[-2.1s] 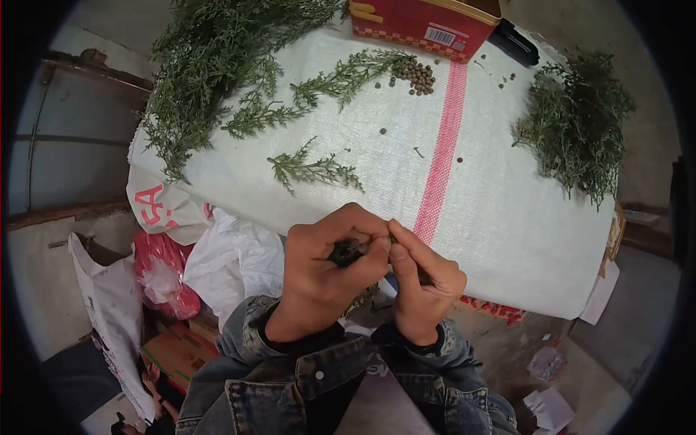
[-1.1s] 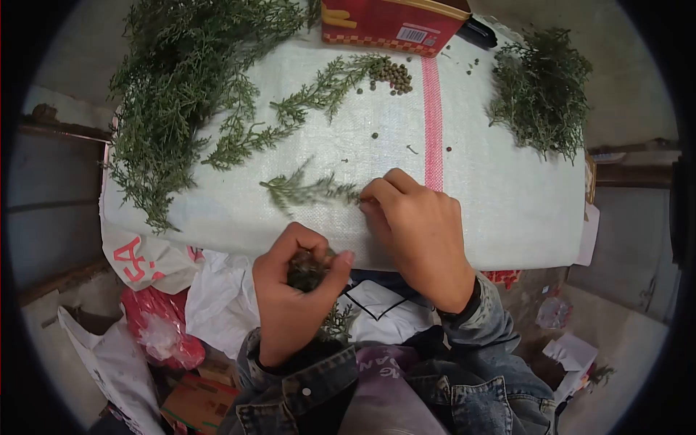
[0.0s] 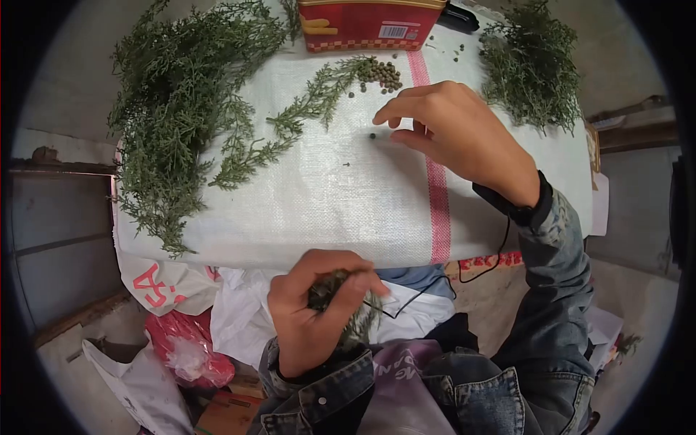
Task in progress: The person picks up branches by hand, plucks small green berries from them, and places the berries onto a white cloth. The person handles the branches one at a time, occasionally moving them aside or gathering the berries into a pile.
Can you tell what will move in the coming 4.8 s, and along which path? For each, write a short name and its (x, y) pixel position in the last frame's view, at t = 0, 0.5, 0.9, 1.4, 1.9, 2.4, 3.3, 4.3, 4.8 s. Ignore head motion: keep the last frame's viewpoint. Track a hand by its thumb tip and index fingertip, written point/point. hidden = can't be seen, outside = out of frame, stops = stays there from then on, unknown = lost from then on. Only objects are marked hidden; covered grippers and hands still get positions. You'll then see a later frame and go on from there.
bunch of cypress sprigs with berries: (343, 304) (354, 296) (368, 287) (381, 276) (405, 268) (411, 262) (409, 269) (399, 273) (398, 274)
small cypress sprig: (353, 310) (362, 294) (381, 295) hidden hidden hidden hidden hidden hidden
small green berry: (372, 136) (371, 141) (378, 169) (389, 217) (403, 227) (409, 225) (412, 231) (400, 233) (395, 234)
left hand: (362, 270)/(359, 259) (341, 243)/(348, 236) (353, 234)/(358, 230) (360, 224)/(359, 220) (385, 226)/(376, 223) (400, 222)/(391, 219) (405, 233)/(395, 230) (387, 235)/(379, 222) (387, 233)/(384, 226)
right hand: (403, 132)/(390, 120) (387, 145)/(381, 136) (406, 213)/(391, 202) (403, 213)/(384, 206) (418, 224)/(405, 212) (422, 225)/(417, 212) (415, 233)/(419, 215) (408, 238)/(408, 221) (405, 236)/(405, 218)

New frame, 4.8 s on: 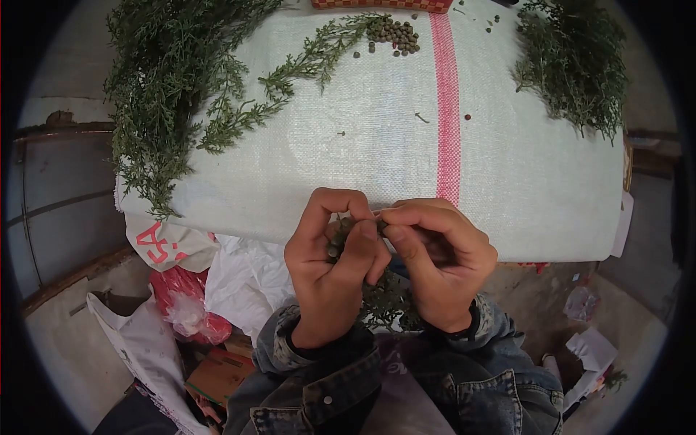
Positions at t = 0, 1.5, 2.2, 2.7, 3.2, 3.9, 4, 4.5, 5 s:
bunch of cypress sprigs with berries: (372, 277) (572, 34) hidden hidden hidden hidden hidden hidden hidden
long cypress sprig: (315, 55) (315, 55) (321, 55) (338, 88) (331, 193) (370, 201) (367, 195) (355, 233) (338, 246)
left hand: (366, 225)/(365, 215) (308, 257)/(314, 245) (310, 263)/(310, 234) (231, 275)/(173, 242) (347, 213)/(351, 177) (373, 156)/(380, 138) (364, 158)/(375, 142) (350, 195)/(382, 196) (327, 200)/(349, 211)
right hand: (390, 231)/(391, 209) (591, 13)/(590, 1) (342, 35)/(318, 21) (368, 52)/(311, 47) (473, 125)/(442, 87) (403, 207)/(400, 162) (417, 190)/(414, 153) (435, 39)/(437, 31) (435, 38)/(435, 35)

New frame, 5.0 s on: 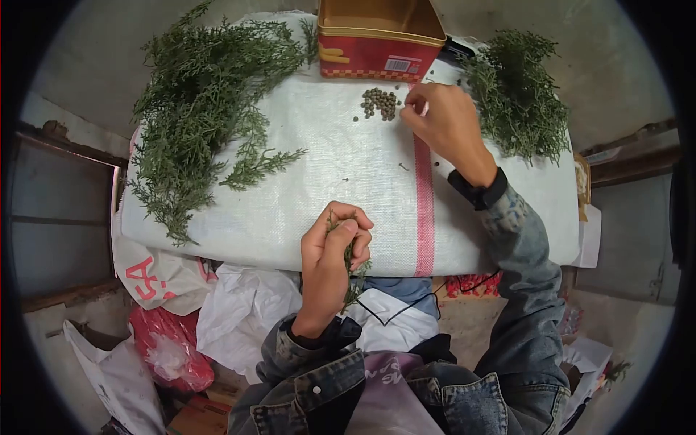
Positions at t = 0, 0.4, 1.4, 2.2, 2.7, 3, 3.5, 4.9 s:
long cypress sprig: (350, 261) (350, 267) (404, 254) (423, 243) (430, 245) (413, 252) (417, 247) (403, 251)
small green berry: (407, 107) (412, 134) (424, 224) (451, 219) (452, 214) (452, 210) (444, 224) (434, 236)
left hand: (349, 220)/(365, 227) (340, 222)/(359, 233) (410, 230)/(408, 221) (435, 229)/(426, 218) (439, 231)/(430, 214) (427, 230)/(423, 215) (425, 230)/(426, 220) (427, 243)/(424, 233)
right hand: (415, 108)/(415, 105) (435, 171)/(433, 178) (422, 237)/(426, 213) (449, 226)/(451, 207) (454, 217)/(456, 201) (451, 217)/(449, 202) (441, 232)/(444, 212) (431, 244)/(437, 228)

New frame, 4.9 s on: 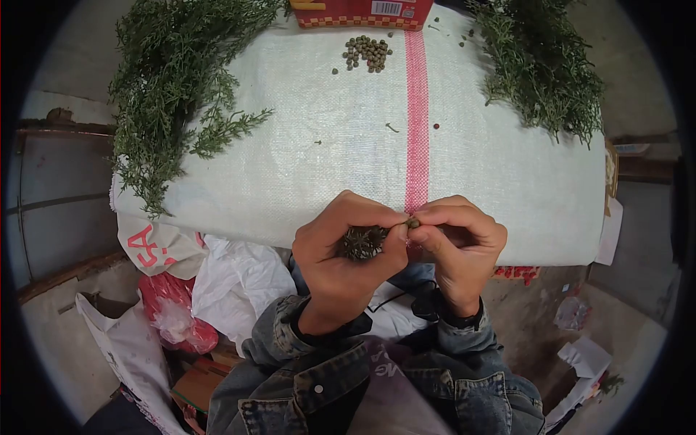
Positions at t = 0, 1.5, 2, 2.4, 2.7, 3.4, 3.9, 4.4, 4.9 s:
long cypress sprig: (362, 241) (447, 278) (405, 138) (396, 135) (405, 224) (418, 278) (430, 269) (442, 274) (448, 271)
small green berry: (335, 72) (335, 72) (335, 72) (331, 71) (343, 99) (383, 207) (396, 211) (403, 209) (411, 193)
left hand: (402, 232)/(396, 218) (271, 187)/(297, 212) (262, 216)/(261, 214) (261, 207)/(258, 202) (264, 206)/(266, 197) (341, 213)/(338, 207) (388, 205)/(378, 197) (403, 209)/(387, 196) (411, 199)/(398, 184)
right hand: (410, 232)/(418, 213) (478, 181)/(459, 168) (326, 75)/(324, 65) (339, 69)/(337, 62) (325, 159)/(314, 151) (389, 211)/(386, 194) (401, 215)/(402, 193) (410, 217)/(412, 200) (422, 200)/(416, 176)

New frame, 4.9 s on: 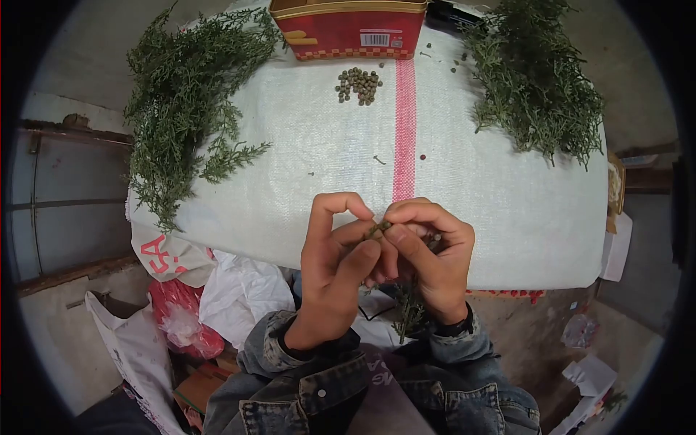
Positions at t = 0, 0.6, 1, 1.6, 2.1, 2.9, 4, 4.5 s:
long cypress sprig: (411, 299) (419, 296) (419, 300) (416, 309) (413, 300) (393, 256) (426, 156) (434, 157)
forked cypress sprig: (231, 159) (231, 159) (231, 159) (231, 159) (231, 159) (231, 159) (225, 154) (277, 151)
small green berry: (385, 226) (390, 233) (392, 234) (393, 239) (389, 235) (418, 211) hidden hidden
left hand: (376, 235)/(366, 221) (378, 232)/(371, 228) (380, 234)/(377, 229) (381, 237)/(377, 228) (375, 238)/(375, 229) (393, 252)/(394, 214) (234, 182)/(235, 152) (277, 176)/(286, 151)
right hand: (391, 234)/(385, 213) (396, 237)/(390, 219) (397, 242)/(396, 223) (399, 245)/(399, 231) (394, 239)/(394, 227) (392, 231)/(395, 195) (424, 19)/(403, 34) (369, 94)/(365, 89)

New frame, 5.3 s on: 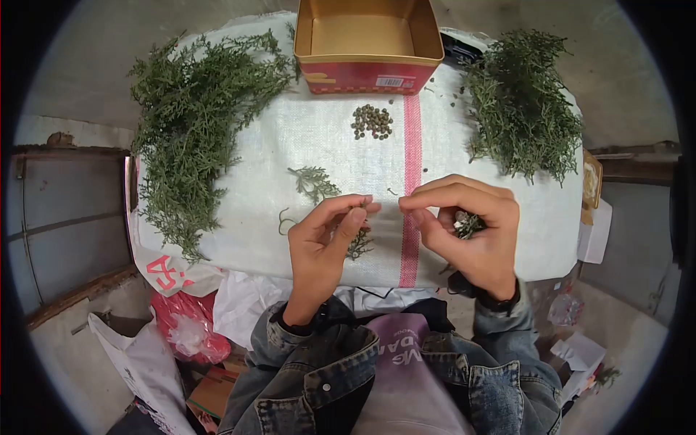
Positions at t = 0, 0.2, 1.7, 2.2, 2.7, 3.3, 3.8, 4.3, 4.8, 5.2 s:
long cypress sprig: (465, 234) (443, 237) (413, 247) (412, 249) (413, 247) (408, 252) (399, 255) stops
forked cypress sprig: (332, 209) (333, 213) (351, 225) (352, 226) (352, 226) (347, 232) (343, 233) (345, 232) stops
small green berry: (406, 207) (408, 206) (381, 217) (383, 219) (384, 214) (379, 220) stops
left hand: (361, 212)/(363, 205) (363, 219)/(368, 214) (372, 223)/(365, 213) (371, 225)/(366, 214) (371, 224)/(370, 209) (370, 226)/(367, 217) (365, 226)/(363, 218) (368, 224)/(366, 214) (362, 219)/(358, 212) (368, 225)/(368, 213)
right hand: (422, 227)/(410, 201) (410, 218)/(406, 197) (387, 221)/(384, 209) (388, 221)/(387, 210) (388, 220)/(388, 209) (384, 227)/(383, 214) (379, 226)/(378, 217) (380, 222)/(380, 212) (383, 216)/(378, 207) (379, 221)/(376, 213)

